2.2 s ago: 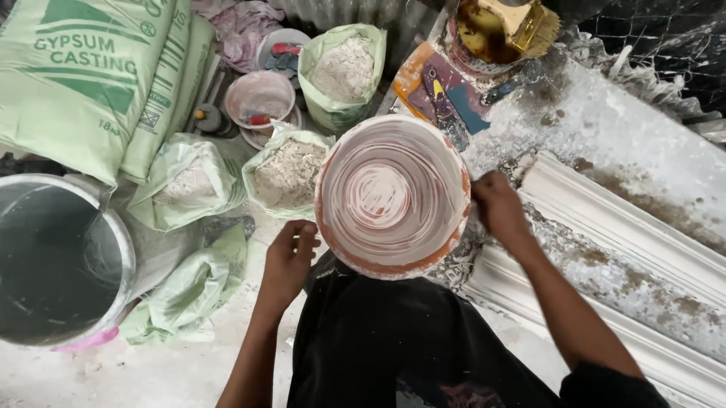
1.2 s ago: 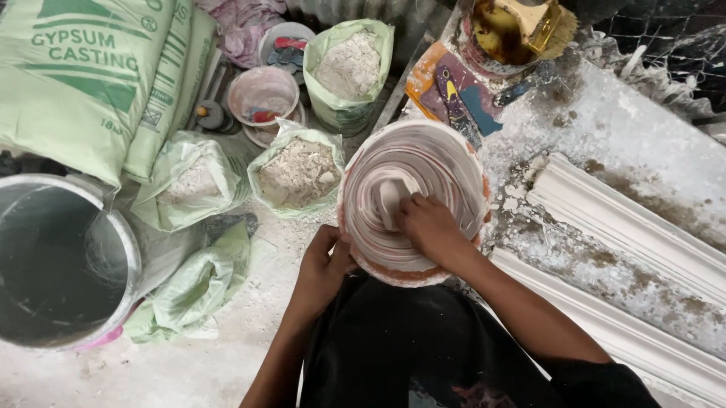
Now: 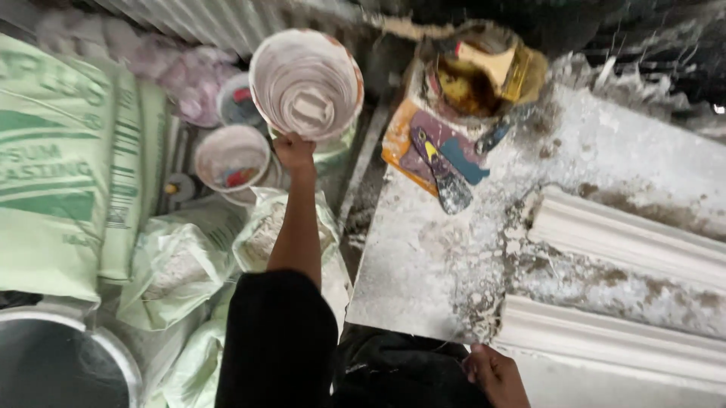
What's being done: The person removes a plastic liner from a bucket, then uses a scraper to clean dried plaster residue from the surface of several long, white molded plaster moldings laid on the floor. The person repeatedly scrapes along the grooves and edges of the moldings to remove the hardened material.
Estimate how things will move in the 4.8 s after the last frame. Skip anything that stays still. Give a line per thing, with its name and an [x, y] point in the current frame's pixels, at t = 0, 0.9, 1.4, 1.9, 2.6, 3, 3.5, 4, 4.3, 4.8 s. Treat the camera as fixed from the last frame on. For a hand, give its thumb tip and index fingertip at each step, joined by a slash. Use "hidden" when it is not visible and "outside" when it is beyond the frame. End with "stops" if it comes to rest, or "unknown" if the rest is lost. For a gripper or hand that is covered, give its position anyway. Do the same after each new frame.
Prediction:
plaster-coated orange bucket: [306, 86] [266, 113] stops
bunch of white fiber strands: hidden hidden hidden [120, 318] [84, 290] [70, 285] [4, 330] [32, 348] [71, 344] [22, 361]
left hand: [291, 131]/[291, 136] [323, 355]/[314, 344] outside [130, 335]/[123, 331] [108, 300]/[90, 281] [67, 324]/[56, 319] [25, 370]/[11, 365] [6, 386]/[20, 368] [57, 369]/[61, 355] [11, 379]/[18, 361]
right hand: [474, 356]/[471, 373] [366, 316]/[336, 316] [248, 344]/[237, 323] [131, 341]/[128, 325] [34, 406]/[21, 400] [110, 333]/[100, 324] [134, 300]/[127, 294] [113, 316]/[121, 280] [128, 306]/[103, 303] [117, 305]/[110, 297]

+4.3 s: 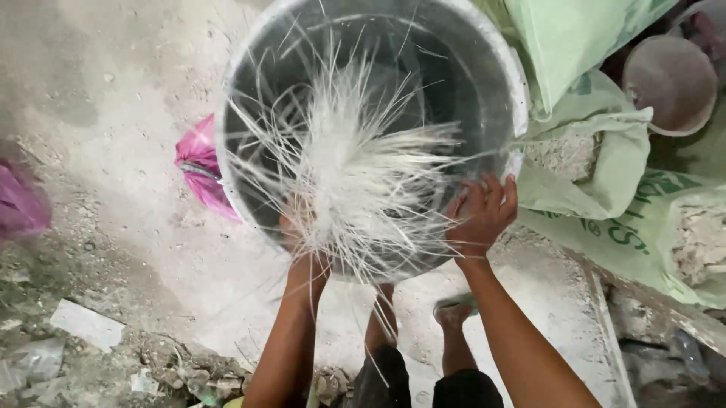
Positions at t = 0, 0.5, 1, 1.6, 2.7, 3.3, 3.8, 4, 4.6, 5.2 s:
bunch of white fiber strands: [352, 176] [349, 168] [361, 159] [325, 195] [401, 179] [401, 179] hidden hidden hidden hidden
left hand: [322, 189]/[321, 174] [333, 181]/[327, 158] [342, 177]/[331, 148] [322, 177]/[323, 150] [380, 239]/[389, 194] outside outside outside outside [679, 362]/[692, 337]
right hand: [461, 199]/[466, 183] [457, 190]/[464, 179] [451, 190]/[456, 182] [446, 184]/[450, 176] [437, 360]/[434, 316] outside/[526, 386] outside outside outside outside

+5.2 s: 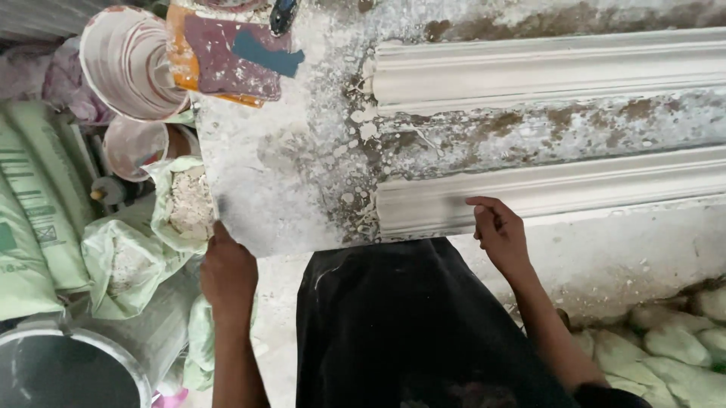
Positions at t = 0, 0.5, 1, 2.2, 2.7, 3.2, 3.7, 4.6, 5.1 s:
metal scraper with purple and yellow handle: [220, 218] [328, 200] [423, 183] [460, 180] [441, 186] [359, 188] [206, 192] [247, 211] [344, 168]
left hand: [232, 244]/[218, 224] [331, 209]/[332, 204] [426, 208]/[419, 178] [426, 210]/[422, 188] [406, 213]/[402, 192] [336, 212]/[306, 198] [228, 203]/[230, 201] [244, 227]/[242, 217] [305, 182]/[315, 164]
right hand: [477, 208]/[468, 202] [463, 206]/[455, 199] [434, 219]/[435, 173] [472, 196]/[454, 182] [452, 201]/[433, 186] [378, 207]/[362, 187] [416, 210]/[404, 184] [476, 205]/[472, 192] [465, 220]/[474, 206]

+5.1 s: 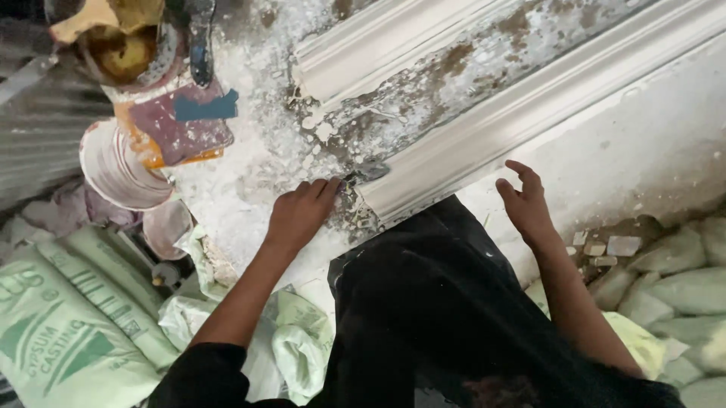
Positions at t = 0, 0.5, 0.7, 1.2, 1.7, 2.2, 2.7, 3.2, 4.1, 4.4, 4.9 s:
metal scraper with purple and yellow handle: [356, 177] [391, 159] [416, 144] [468, 99] [573, 23] outside outside [651, 18] [704, 1] outside outside
left hand: [328, 199]/[332, 179] [359, 173]/[372, 155] [386, 157]/[401, 139] [442, 112]/[452, 96] [543, 39]/[549, 21] outside outside [638, 27]/[631, 20] [673, 4]/outside outside outside
right hand: [501, 181]/[507, 164] [480, 188]/[497, 158] [483, 185]/[502, 155] [511, 171]/[532, 143] [609, 140]/[627, 117] [664, 98]/[679, 79] [725, 76]/outside outside outside/[723, 70] outside outside

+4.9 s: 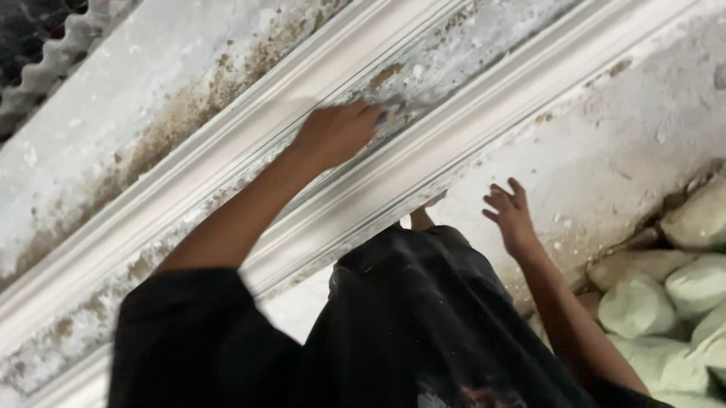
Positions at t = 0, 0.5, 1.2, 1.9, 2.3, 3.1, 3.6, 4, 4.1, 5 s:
metal scraper with purple and yellow handle: [391, 114] [298, 212] [408, 112] [465, 77] [547, 21] [547, 31] [585, 17] [616, 8] [617, 12] [578, 2]
left hand: [373, 127]/[379, 112] [276, 228]/[280, 213] [384, 128]/[387, 118] [438, 89]/[437, 81] [521, 31]/[516, 29] [518, 43]/[518, 31] [562, 24]/[557, 16] [590, 9]/[589, 4] [594, 14]/[588, 11] [569, 9]/outside
right hand: [498, 192]/[510, 178] [518, 168]/[528, 160] [510, 175]/[508, 168] [544, 148]/[553, 129] [594, 132]/[602, 112] [609, 106]/[614, 91] [603, 113]/[607, 101] [601, 126]/[600, 113] [601, 131]/[600, 118] [592, 148]/[586, 138]

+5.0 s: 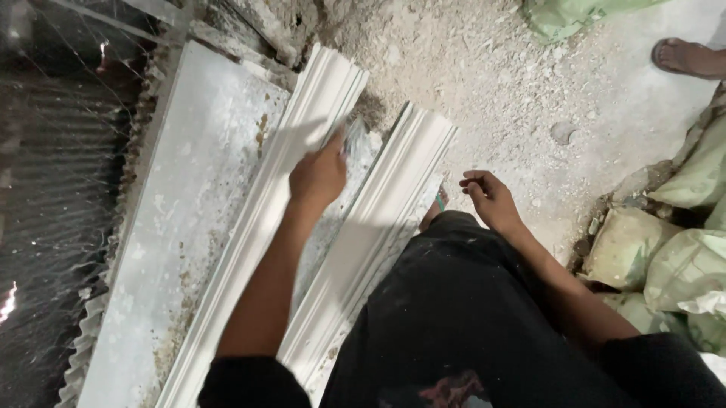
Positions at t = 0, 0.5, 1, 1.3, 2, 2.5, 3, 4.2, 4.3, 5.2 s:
metal scraper with purple and yellow handle: [348, 144] [334, 150] [335, 123] [316, 151] [312, 140] [332, 188] [351, 236] outside [407, 403] outside
left hand: [344, 156]/[345, 140] [330, 168]/[324, 160] [329, 135]/[341, 127] [312, 163]/[323, 159] [312, 164]/[311, 149] [311, 195]/[310, 192] [369, 257]/[350, 245] [429, 407]/outside [421, 395]/[415, 407] outside
right hand: [473, 186]/[466, 177] [457, 179]/[452, 169] [454, 177]/[450, 168] [445, 172]/[440, 164] [443, 174]/[438, 165] [453, 180]/[447, 171] [455, 174]/[449, 166] [369, 341]/[369, 339] [358, 360]/[358, 359] outside

